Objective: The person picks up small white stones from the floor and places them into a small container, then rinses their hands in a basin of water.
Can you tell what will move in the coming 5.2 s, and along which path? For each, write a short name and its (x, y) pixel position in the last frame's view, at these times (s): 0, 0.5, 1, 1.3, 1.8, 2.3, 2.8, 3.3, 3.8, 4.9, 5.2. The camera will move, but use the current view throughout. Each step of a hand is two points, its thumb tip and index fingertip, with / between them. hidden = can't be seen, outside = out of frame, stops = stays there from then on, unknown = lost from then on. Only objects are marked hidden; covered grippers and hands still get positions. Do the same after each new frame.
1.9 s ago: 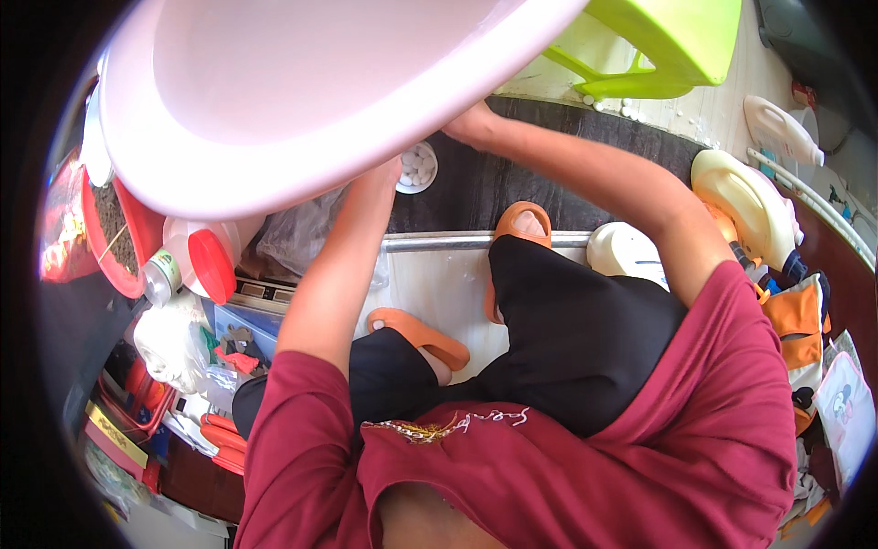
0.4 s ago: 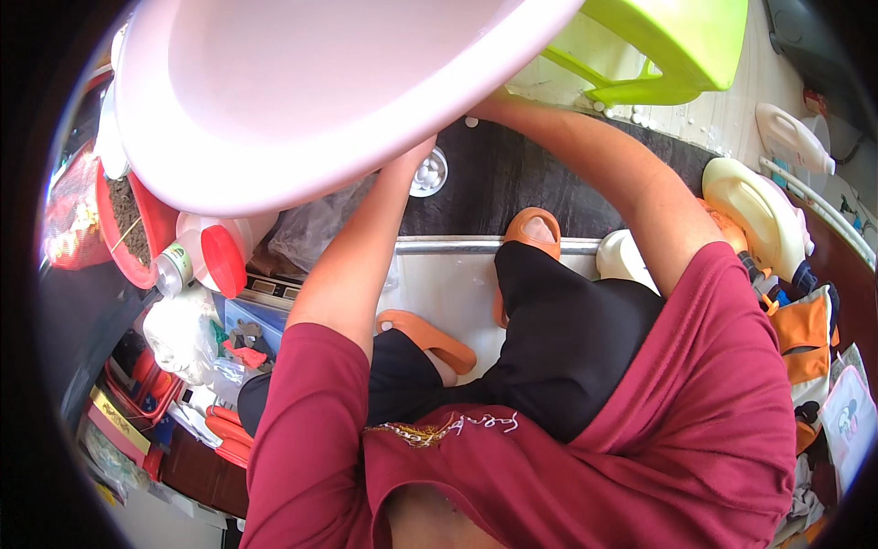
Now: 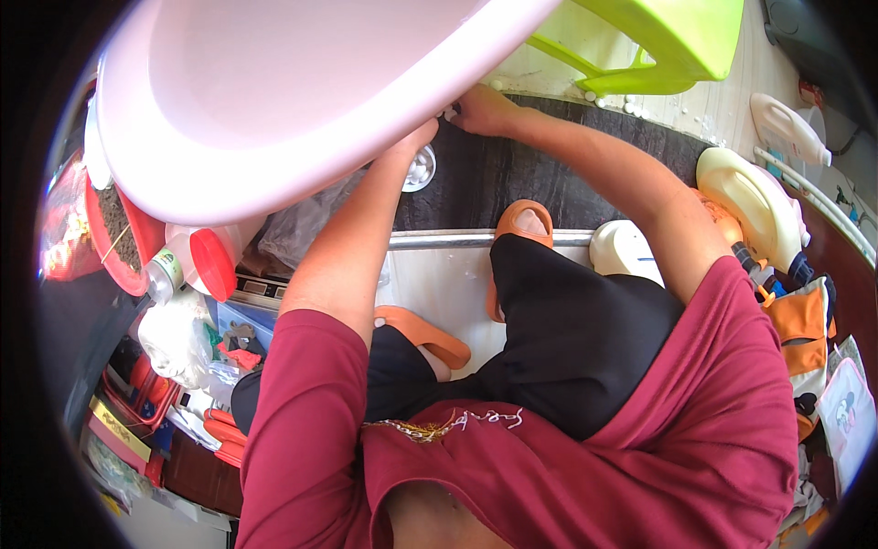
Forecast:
small white plastic container: (418, 167) (418, 167) (418, 167) (418, 167) (418, 167) (406, 171) (432, 151) (496, 143) (495, 142) (526, 137) (526, 137)
small white stone: (450, 114) (458, 118) (472, 110) (454, 139) hidden hidden hidden hidden hidden hidden hidden
handful of small white stones: (602, 102) (602, 102) (602, 102) (602, 102) (602, 102) (602, 102) (602, 102) (602, 102) (608, 99) (632, 103) (636, 103)
left hand: (424, 112)/(425, 87) (434, 111)/(438, 93) (458, 108)/(457, 98) (431, 133)/(433, 120) (392, 187)/(394, 175) (423, 195)/(391, 144) (453, 170)/(426, 127) (480, 167)/(471, 113) (473, 157)/(469, 133) (495, 172)/(495, 126) (494, 172)/(490, 136)
right hand: (452, 115)/(441, 99) (459, 127)/(454, 101) (464, 110)/(464, 103) (437, 147)/(438, 132) (493, 84)/(493, 72) (456, 89)/(445, 79) (450, 100)/(452, 88) (614, 126)/(614, 124) (587, 94)/(600, 98) (620, 105)/(630, 95) (625, 109)/(632, 101)

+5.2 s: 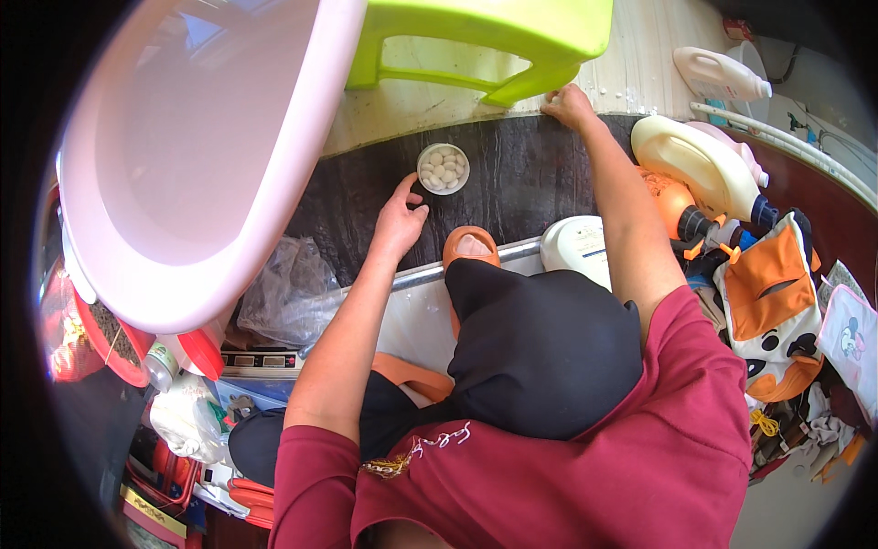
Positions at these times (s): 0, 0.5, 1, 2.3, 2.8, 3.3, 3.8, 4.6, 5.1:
small white plastic container: (443, 169) (443, 169) (443, 169) (443, 169) (443, 169) (443, 169) (427, 190) (380, 237) (252, 338)
handful of small white stones: (551, 99) (561, 104) (463, 170) hidden hidden hidden hidden hidden hidden
small white stone: (615, 166) (615, 166) (615, 166) (612, 165) (582, 156) (475, 163) hidden hidden hidden
small white stone: (597, 167) (597, 167) (597, 167) (597, 167) (579, 151) (469, 167) hidden hidden hidden
left hand: (424, 210)/(414, 176) (429, 204)/(416, 171) (432, 198)/(417, 159) (413, 208)/(403, 179) (415, 218)/(411, 196) (423, 210)/(414, 177) (417, 209)/(396, 178) (358, 249)/(352, 223) (233, 365)/(236, 310)
right hand: (543, 108)/(550, 98) (551, 111)/(556, 108) (457, 157)/(454, 159) (616, 162)/(617, 157) (583, 160)/(587, 157) (481, 157)/(482, 152) (449, 183)/(448, 179) (428, 204)/(427, 205) (419, 236)/(412, 212)

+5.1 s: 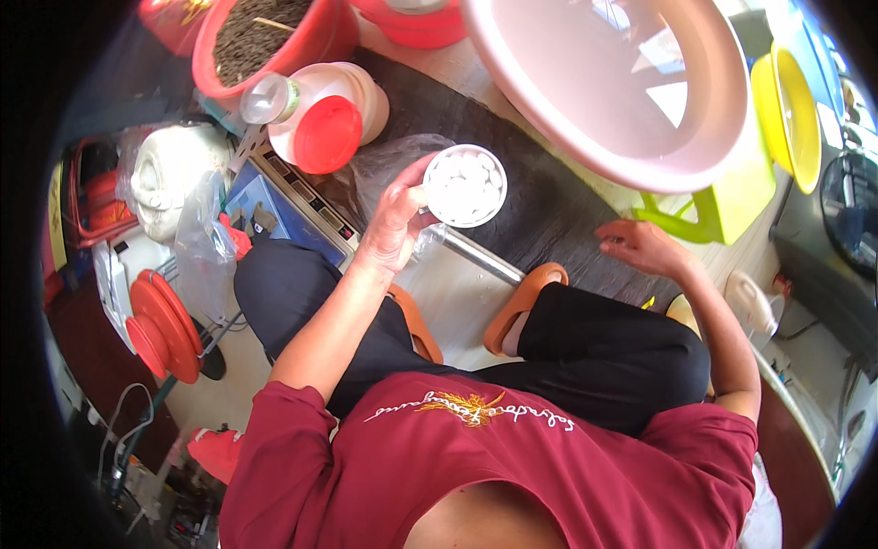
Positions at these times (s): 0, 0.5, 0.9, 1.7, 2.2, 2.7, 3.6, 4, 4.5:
small white plastic container: (464, 187) (399, 142) (352, 136) (280, 107) (278, 113) (263, 167) (255, 145) (267, 139) (276, 150)
red container lid: hidden hidden hidden hidden hidden outside (245, 66) (220, 137) (238, 131)
left hand: (433, 183)/(450, 156) (349, 163)/(368, 120) (301, 164)/(329, 120) (244, 141)/(269, 112) (237, 142)/(262, 107) (233, 210)/(252, 159) (203, 184)/(245, 125) (233, 154)/(267, 105) (222, 156)/(272, 106)
right hand: (603, 247)/(599, 232) (449, 194)/(388, 148) (396, 186)/(371, 125) (276, 11)/outside outside outside (244, 20)/(222, 15) (244, 176)/(207, 145) (251, 178)/(219, 98)

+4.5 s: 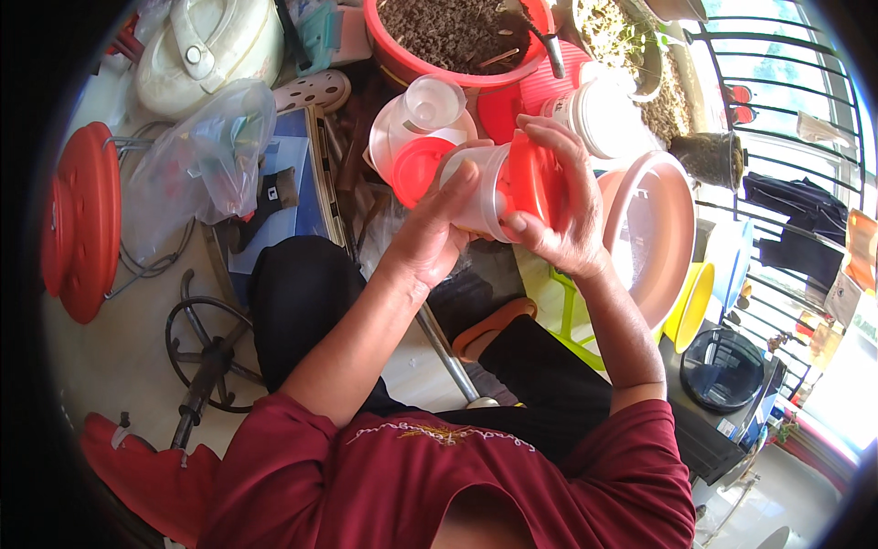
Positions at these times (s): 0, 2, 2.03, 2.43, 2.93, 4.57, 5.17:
small white plastic container: (479, 192) (501, 210) (501, 209) (504, 192) (511, 187) (573, 81) hidden
red container lid: (532, 184) (531, 209) (532, 209) (540, 212) (551, 185) (580, 62) (580, 62)
left hand: (463, 157)/(490, 147) (486, 157)/(506, 162) (485, 157)/(506, 166) (522, 191)/(502, 159) (522, 179)/(504, 149) (473, 184)/(490, 188) (443, 214)/(464, 214)
right hand: (497, 221)/(532, 129) (499, 256)/(511, 153) (499, 251)/(511, 154) (544, 161)/(522, 153) (554, 167)/(530, 140) (622, 58)/(613, 54) (587, 342)/(596, 314)

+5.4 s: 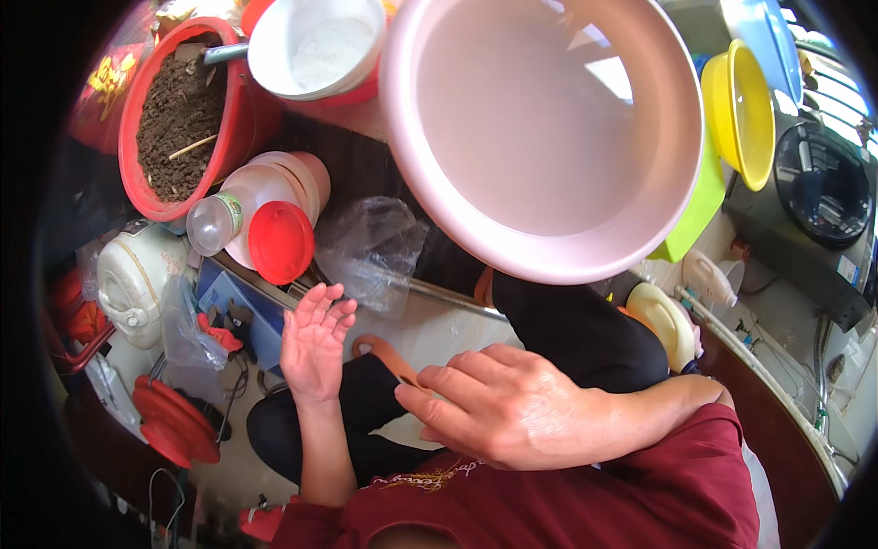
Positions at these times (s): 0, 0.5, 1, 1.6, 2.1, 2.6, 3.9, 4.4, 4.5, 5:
left hand: (285, 313)/(321, 285) (389, 180)/(499, 149) (491, 107)/(514, 113) (530, 92)/(541, 97) (530, 65)/(535, 87) (548, 110)/(522, 96) (507, 80)/(529, 79) (544, 146)/(557, 98) (523, 152)/(542, 112) (601, 112)/(564, 82)
right hand: (443, 421)/(419, 386) (623, 212)/(580, 173) (573, 109)/(551, 97) (539, 87)/(537, 109) (559, 72)/(554, 83) (553, 93)/(562, 75) (593, 128)/(528, 120) (600, 86)/(581, 81) (597, 84)/(583, 92) (599, 76)/(591, 70)

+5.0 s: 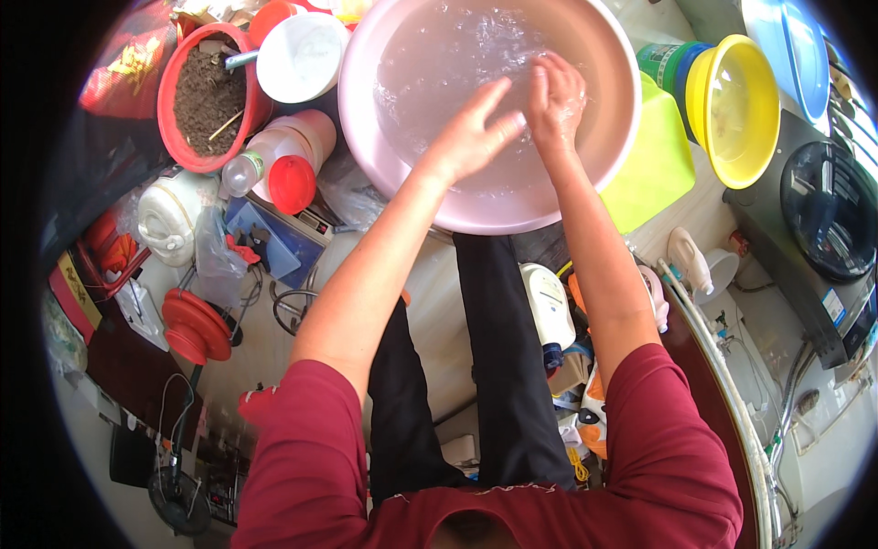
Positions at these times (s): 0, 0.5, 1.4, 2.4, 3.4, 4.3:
left hand: (515, 109)/(502, 77) (483, 58)/(494, 94) (440, 71)/(475, 67) (704, 196)/(722, 140) unknown
right hand: (538, 70)/(537, 63) (498, 78)/(489, 93) (554, 100)/(500, 100) (712, 64)/(677, 108) unknown

